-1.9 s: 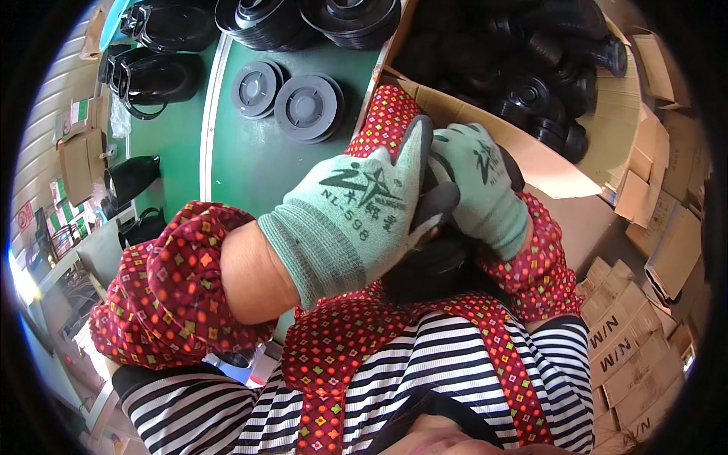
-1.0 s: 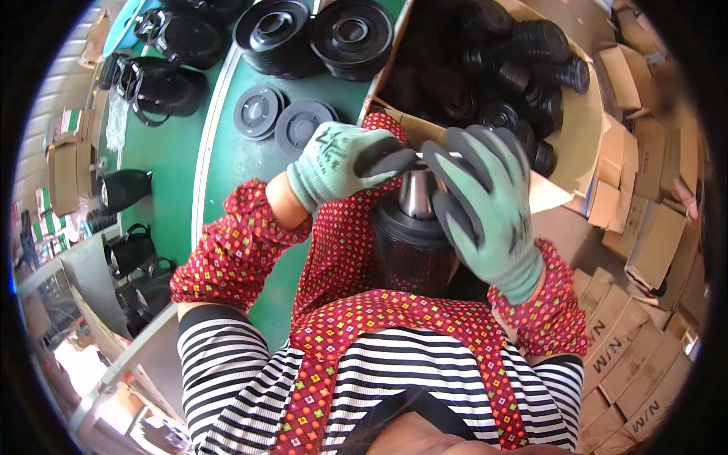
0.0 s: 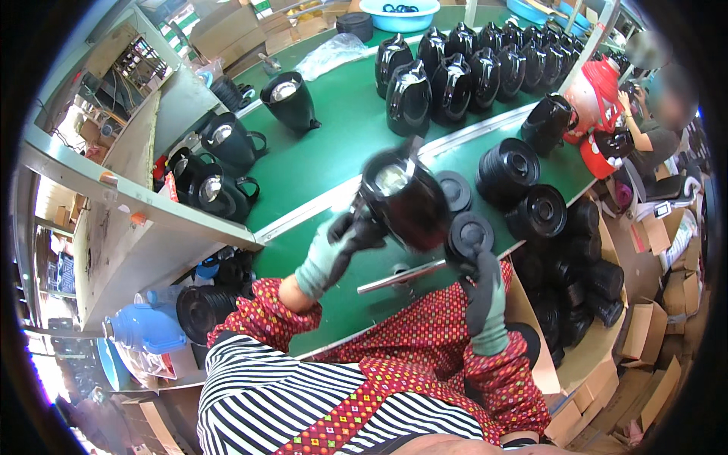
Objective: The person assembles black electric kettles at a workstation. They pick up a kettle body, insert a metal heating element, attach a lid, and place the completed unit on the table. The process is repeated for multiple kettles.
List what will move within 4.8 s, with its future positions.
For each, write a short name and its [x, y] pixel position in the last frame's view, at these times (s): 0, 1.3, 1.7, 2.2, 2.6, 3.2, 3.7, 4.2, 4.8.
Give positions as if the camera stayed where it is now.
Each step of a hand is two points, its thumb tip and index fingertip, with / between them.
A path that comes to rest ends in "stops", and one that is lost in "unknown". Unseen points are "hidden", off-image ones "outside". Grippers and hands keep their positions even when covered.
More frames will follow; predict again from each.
black kettle body: [407, 199] [362, 84] stops
black kettle body: [290, 102] [346, 142] [464, 242] [457, 263] [436, 249] [368, 256] [439, 253] [439, 305] [444, 331]
round black plastic lid: [544, 212] [544, 212] [544, 212] [544, 212] [544, 212] [549, 224] [479, 336] [532, 359] [521, 365]
left hand: [368, 229]/[374, 221] [338, 173]/[333, 157] [412, 277]/[433, 246] [427, 286]/[439, 238] [413, 252]/[413, 214] [397, 222]/[425, 220] [450, 283]/[471, 277] [430, 294]/[446, 286] [413, 326]/[431, 311]
right hand: [481, 260]/[472, 250] [442, 253]/[461, 220] [477, 255]/[473, 233] [519, 290]/[478, 281] [491, 274]/[475, 258] [568, 228]/[570, 221] [502, 333]/[489, 305] [554, 357]/[542, 325] [489, 390]/[526, 328]

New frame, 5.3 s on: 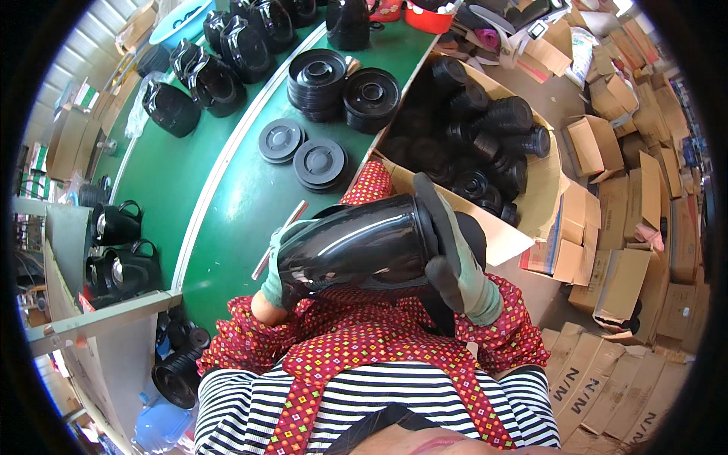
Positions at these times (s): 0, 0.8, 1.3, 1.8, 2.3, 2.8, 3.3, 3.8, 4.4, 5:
black kettle body: [355, 248] [364, 265] [375, 258] [368, 265] [390, 267] [379, 273] [375, 264] stops
round black plastic lid: [430, 237] [432, 266] [445, 253] [442, 267] [461, 267] [453, 269] [455, 260] [450, 271] [434, 273] [438, 260]
left hand: [338, 265]/[330, 227] [347, 291]/[355, 251] [323, 244]/[310, 217] [329, 247]/[346, 224] [331, 254]/[319, 230] [327, 270]/[311, 224] [324, 274]/[297, 206] [327, 265]/[321, 219] [322, 209]/[365, 218] [339, 251]/[352, 209]
right hand: [422, 267]/[421, 184] [404, 322]/[426, 208] [433, 240]/[430, 196] [413, 315]/[436, 213] [446, 268]/[444, 207] [479, 238]/[418, 201] [476, 235]/[418, 209] [462, 276]/[449, 197] [405, 328]/[428, 243] [444, 223]/[395, 219]

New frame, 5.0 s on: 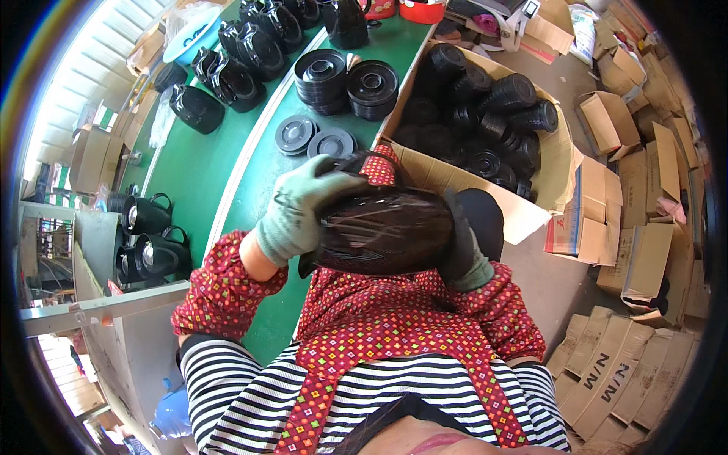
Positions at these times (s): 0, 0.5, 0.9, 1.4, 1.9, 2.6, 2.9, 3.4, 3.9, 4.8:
black kettle body: [378, 231] [368, 231] [383, 210] [385, 220] [402, 216] [438, 224] [459, 238] [423, 238] [436, 214] [436, 214]
metal T-handle wrench: [298, 224] [298, 224] [298, 224] [298, 224] [298, 224] [298, 224] [302, 217] [328, 189] [447, 173] [434, 163]
round black plastic lid: [449, 230] [438, 227] [456, 209] hidden hidden hidden [485, 198] [420, 212] [430, 199] [449, 173]
left hand: [350, 223]/[358, 181] [342, 198]/[380, 199] [340, 191]/[340, 169] [347, 219]/[344, 132] [397, 263]/[410, 224] [427, 268]/[377, 176] [317, 249]/[295, 198] [318, 223]/[310, 183] [438, 169]/[461, 129] [361, 150]/[422, 206]
right hand: [452, 193]/[405, 193] [424, 286]/[423, 195] [460, 203]/[442, 171] [406, 260]/[407, 184] [435, 259]/[409, 220] [484, 210]/[470, 192] [473, 189]/[477, 178] [434, 215]/[413, 201] [427, 169]/[415, 154] [429, 220]/[430, 188]

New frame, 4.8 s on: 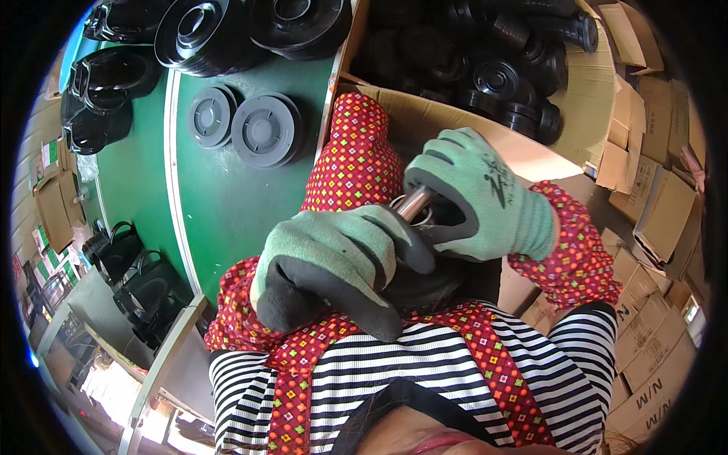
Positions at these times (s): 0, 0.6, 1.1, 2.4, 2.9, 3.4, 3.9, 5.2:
black kettle body: [430, 290] [430, 290] [395, 286] [138, 104] stops
black kettle body: [116, 253] [116, 253] [116, 253] [107, 258] [98, 247] [191, 253] [293, 298] [279, 274]
metal T-handle wrench: [412, 207] [382, 185] [275, 208] [237, 217] stops
round black plastic lid: [432, 273] [432, 273] [417, 238] hidden hidden hidden hidden hidden
round black plastic lid: [298, 11] [298, 11] [298, 11] [298, 11] [298, 11] [298, 11] [298, 11] [369, 226]
left hand: [258, 323]/[385, 325] [331, 200]/[341, 162] [276, 232]/[266, 217] [118, 199]/[104, 232] [131, 209]/[120, 214] [221, 280]/[178, 275] [279, 287]/[294, 251] [284, 259]/[260, 225]
right hand: [415, 231]/[415, 178] [390, 195]/[415, 144] [425, 255]/[436, 198] [307, 175]/[302, 172] [244, 185]/[241, 161] [231, 208]/[243, 164] [313, 325]/[262, 249] [348, 260]/[318, 170]

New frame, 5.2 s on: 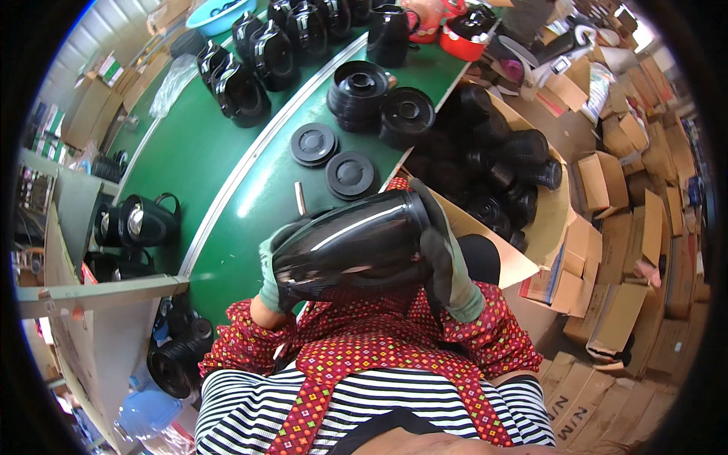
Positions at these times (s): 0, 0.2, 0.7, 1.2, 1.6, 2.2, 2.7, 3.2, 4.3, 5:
black kettle body: [350, 248] [372, 260] [385, 261] [389, 251] [381, 256] [413, 248] [391, 286] [386, 256] [417, 251] [463, 261]
round black plastic lid: [424, 237] [440, 250] [460, 260] [467, 264] [456, 266] [480, 262] [464, 306] [461, 267] hidden [514, 252]
left hand: [325, 263]/[320, 229] [321, 245]/[319, 222] [339, 252]/[334, 212] [339, 256]/[332, 215] [337, 254]/[341, 215] [344, 202]/[362, 192] [378, 285]/[397, 263] [334, 238]/[339, 212] [398, 286]/[419, 239] [393, 291]/[372, 218]
right hand: [426, 232]/[404, 195] [439, 202]/[392, 213] [475, 206]/[408, 213] [466, 259]/[446, 203] [466, 241]/[429, 209] [485, 242]/[467, 207] [419, 351]/[430, 285] [445, 268]/[457, 225] [428, 282]/[440, 229] [513, 236]/[503, 225]

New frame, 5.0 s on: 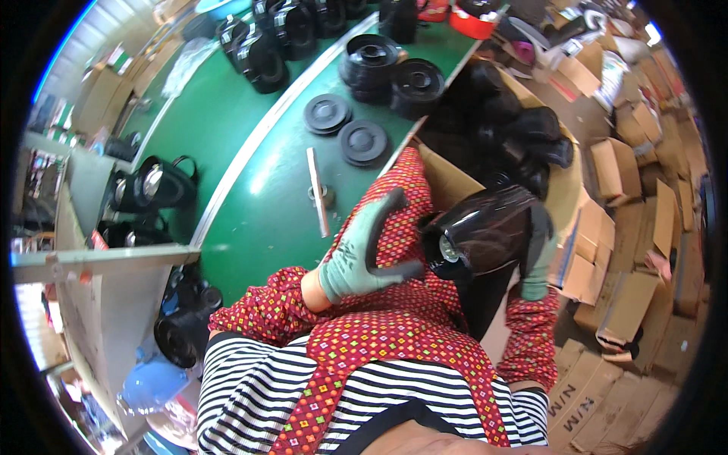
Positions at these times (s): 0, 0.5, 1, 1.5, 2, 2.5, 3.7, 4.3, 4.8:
black kettle body: [478, 233] [436, 262] [465, 252] stops
metal T-handle wrench: [318, 193] [313, 196] [484, 173] [503, 195] [488, 200] [474, 204] [471, 183] [476, 191] [385, 152]
round black plastic lid: [530, 225] [449, 224] [480, 214] stops
left hand: [405, 263]/[382, 184] [316, 216]/[302, 187] [451, 201]/[444, 158] [506, 234]/[510, 228] [533, 257]/[530, 197] [457, 202]/[440, 186] [439, 162]/[453, 153] [441, 190]/[456, 167] [327, 156]/[319, 127]
right hand: [528, 209]/[518, 197] [439, 232]/[437, 208] [469, 178]/[457, 148] [461, 208]/[452, 186] [439, 210]/[431, 180] [470, 213]/[469, 184] [487, 210]/[486, 180] [475, 187]/[468, 182] [401, 161]/[386, 143]

